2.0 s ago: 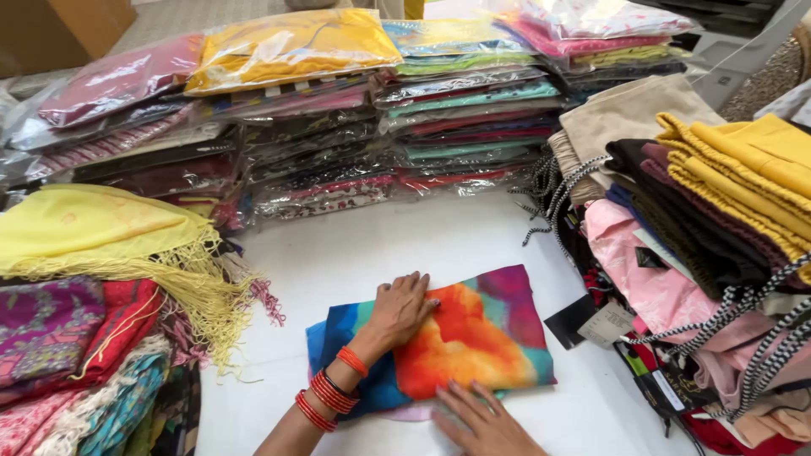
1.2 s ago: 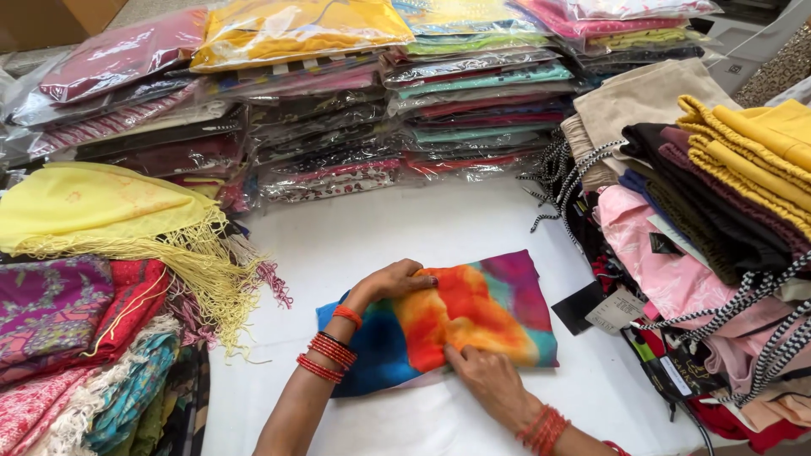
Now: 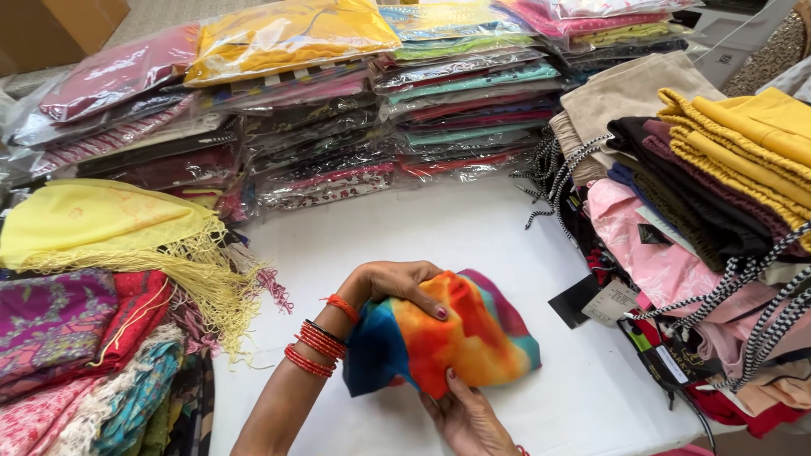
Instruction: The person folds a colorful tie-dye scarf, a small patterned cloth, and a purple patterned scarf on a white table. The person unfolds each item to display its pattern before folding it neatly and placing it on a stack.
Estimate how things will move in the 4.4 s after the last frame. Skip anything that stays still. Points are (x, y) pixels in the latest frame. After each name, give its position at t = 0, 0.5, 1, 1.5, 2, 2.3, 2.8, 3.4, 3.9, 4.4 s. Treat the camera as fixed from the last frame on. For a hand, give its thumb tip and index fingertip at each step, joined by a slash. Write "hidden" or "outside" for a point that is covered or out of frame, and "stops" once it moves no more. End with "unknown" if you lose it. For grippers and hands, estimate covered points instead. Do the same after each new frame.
colorful tie-dye scarf: (444, 334) (456, 320) (446, 310) (454, 334) (471, 306) (484, 346) (484, 320) (463, 325) (462, 319) (472, 311)
left hand: (443, 317)/(459, 307) (448, 288)/(454, 276) (403, 281)/(399, 244) (420, 304)/(437, 270) (426, 290)/(400, 293) (433, 332)/(409, 251) (453, 343)/(447, 316) (420, 290)/(419, 266) (410, 290)/(399, 271) (466, 311)/(448, 256)
right hand: (455, 372)/(448, 354) (513, 307)/(496, 287) (477, 285)/(470, 246) (487, 284)/(463, 268) (491, 266)/(484, 249) (505, 289)/(487, 273) (510, 336)/(497, 282) (474, 277)/(468, 265) (493, 266)/(504, 230) (475, 273)/(471, 264)

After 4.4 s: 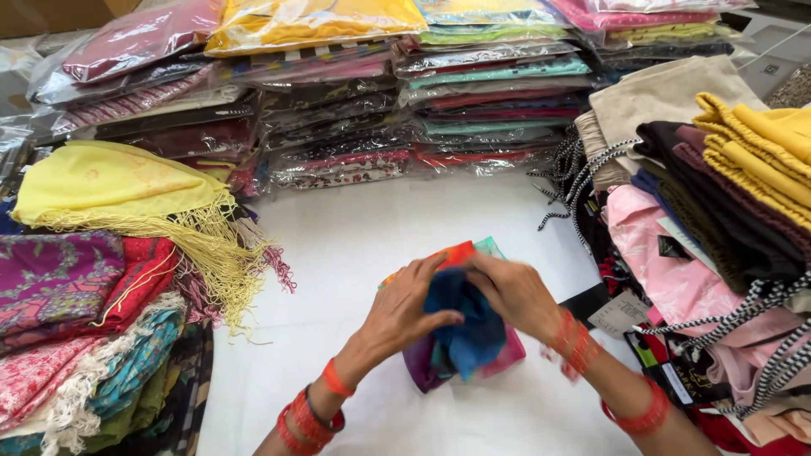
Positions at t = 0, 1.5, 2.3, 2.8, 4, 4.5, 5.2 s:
colorful tie-dye scarf: (464, 317) (420, 253) (434, 251) (429, 265) (429, 236) (432, 241) (444, 242)
left hand: (457, 316)/(444, 257) (279, 258)/(286, 235) (377, 346)/(359, 337) (359, 337)/(352, 320) (370, 340)/(379, 289) (409, 401)/(438, 375) (444, 314)/(416, 293)
right hand: (470, 277)/(468, 267) (490, 120)/(501, 112) (414, 322)/(414, 316) (466, 186)/(461, 188) (483, 102)/(483, 105) (503, 94)/(503, 95) (528, 74)/(524, 75)

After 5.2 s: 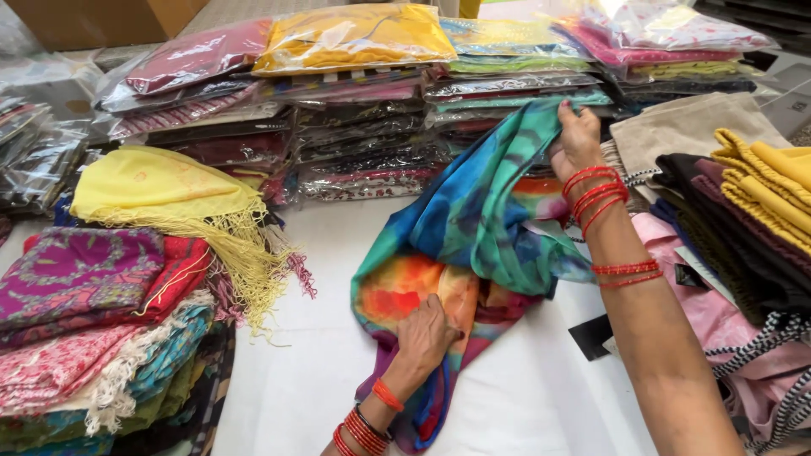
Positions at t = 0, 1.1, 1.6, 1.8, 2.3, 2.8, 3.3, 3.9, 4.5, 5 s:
colorful tie-dye scarf: (466, 260) (419, 266) (419, 299) (419, 312) (419, 344) (405, 275) (399, 272) (402, 275) (399, 258) (400, 260)
left hand: (463, 333)/(435, 309) (32, 271)/(58, 251) unknown
right hand: (560, 100)/(556, 100) (768, 39)/(776, 37) unknown

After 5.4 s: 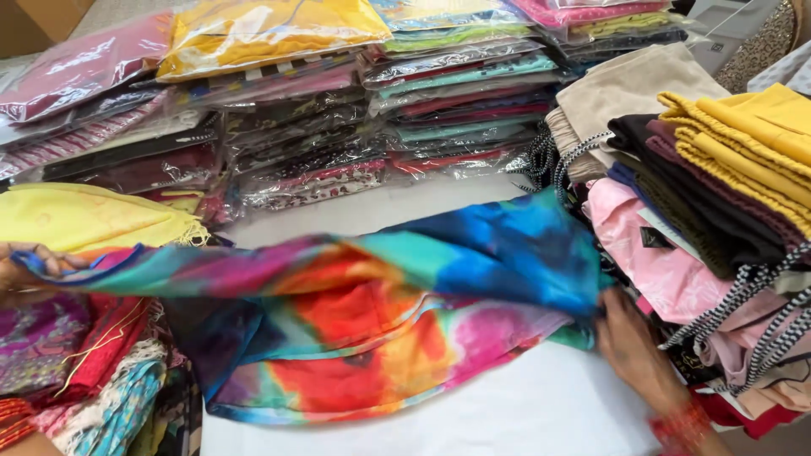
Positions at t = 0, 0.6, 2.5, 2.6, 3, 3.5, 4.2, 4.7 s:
colorful tie-dye scarf: (387, 310) (381, 324) (405, 335) (407, 335) (413, 320) (428, 312) (426, 307) (437, 325)
left hand: (45, 263)/(54, 244) (113, 286)/(146, 228) (378, 284)/(363, 257) (378, 287)/(371, 266) (386, 252)/(381, 238) (404, 240)/(397, 232) (400, 233)/(393, 226) (383, 198)/(388, 174)
right hand: (600, 318)/(602, 301) (570, 354)/(565, 330) unknown

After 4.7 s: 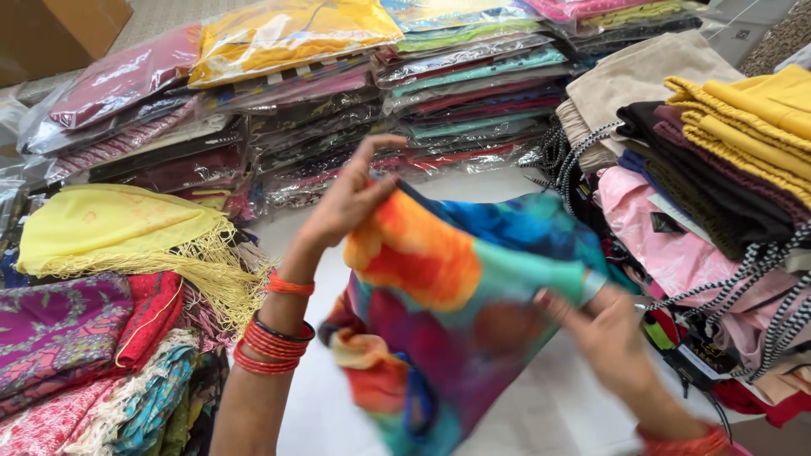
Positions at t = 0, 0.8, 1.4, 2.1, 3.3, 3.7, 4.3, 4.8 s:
colorful tie-dye scarf: (450, 304) (505, 252) (479, 270) (452, 249) (452, 318) (453, 327) (445, 337) (436, 284)
left hand: (398, 183)/(402, 160) outside/(291, 12) (372, 99)/(373, 70) (353, 115)/(354, 104) (438, 374)/(431, 327) (412, 358)/(402, 339) (390, 269)/(393, 261) (373, 235)/(376, 231)
right hand: (542, 302)/(539, 292) (667, 7)/(672, 17) (567, 86)/(570, 94) (506, 114)/(506, 112) (481, 404)/(469, 347) (533, 367)/(520, 329) (481, 273)/(482, 250) (480, 228)/(481, 216)

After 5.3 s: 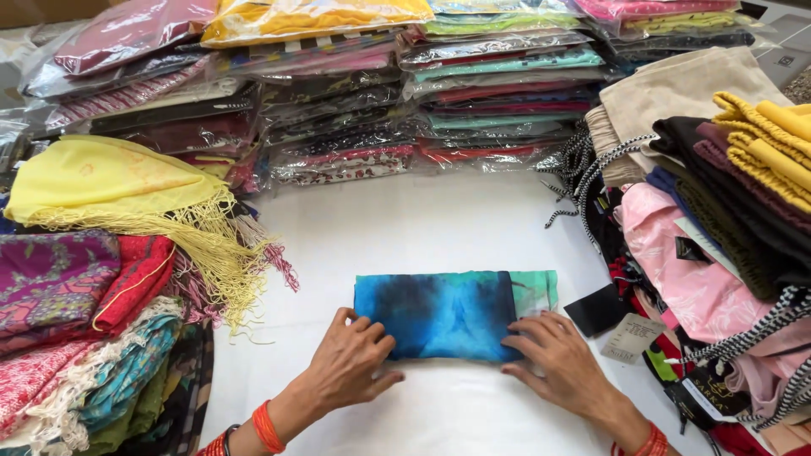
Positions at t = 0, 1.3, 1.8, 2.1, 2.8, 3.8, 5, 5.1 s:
colorful tie-dye scarf: (454, 314) (448, 316) (449, 313) (446, 314) (470, 316) (491, 321) (463, 362) (462, 356)
left hand: (395, 366)/(382, 351) (461, 295)/(457, 273) (462, 283)/(452, 267) (466, 295)/(448, 295) (478, 274)/(490, 284) (450, 326)/(465, 269) (440, 325)/(427, 288) (446, 339)/(443, 302)
right hand: (507, 365)/(508, 340) (473, 411)/(471, 397) (469, 394)/(476, 354) (470, 395)/(480, 357) (505, 385)/(485, 318) (520, 330)/(559, 277) (493, 310)/(497, 282) (493, 322)/(499, 281)

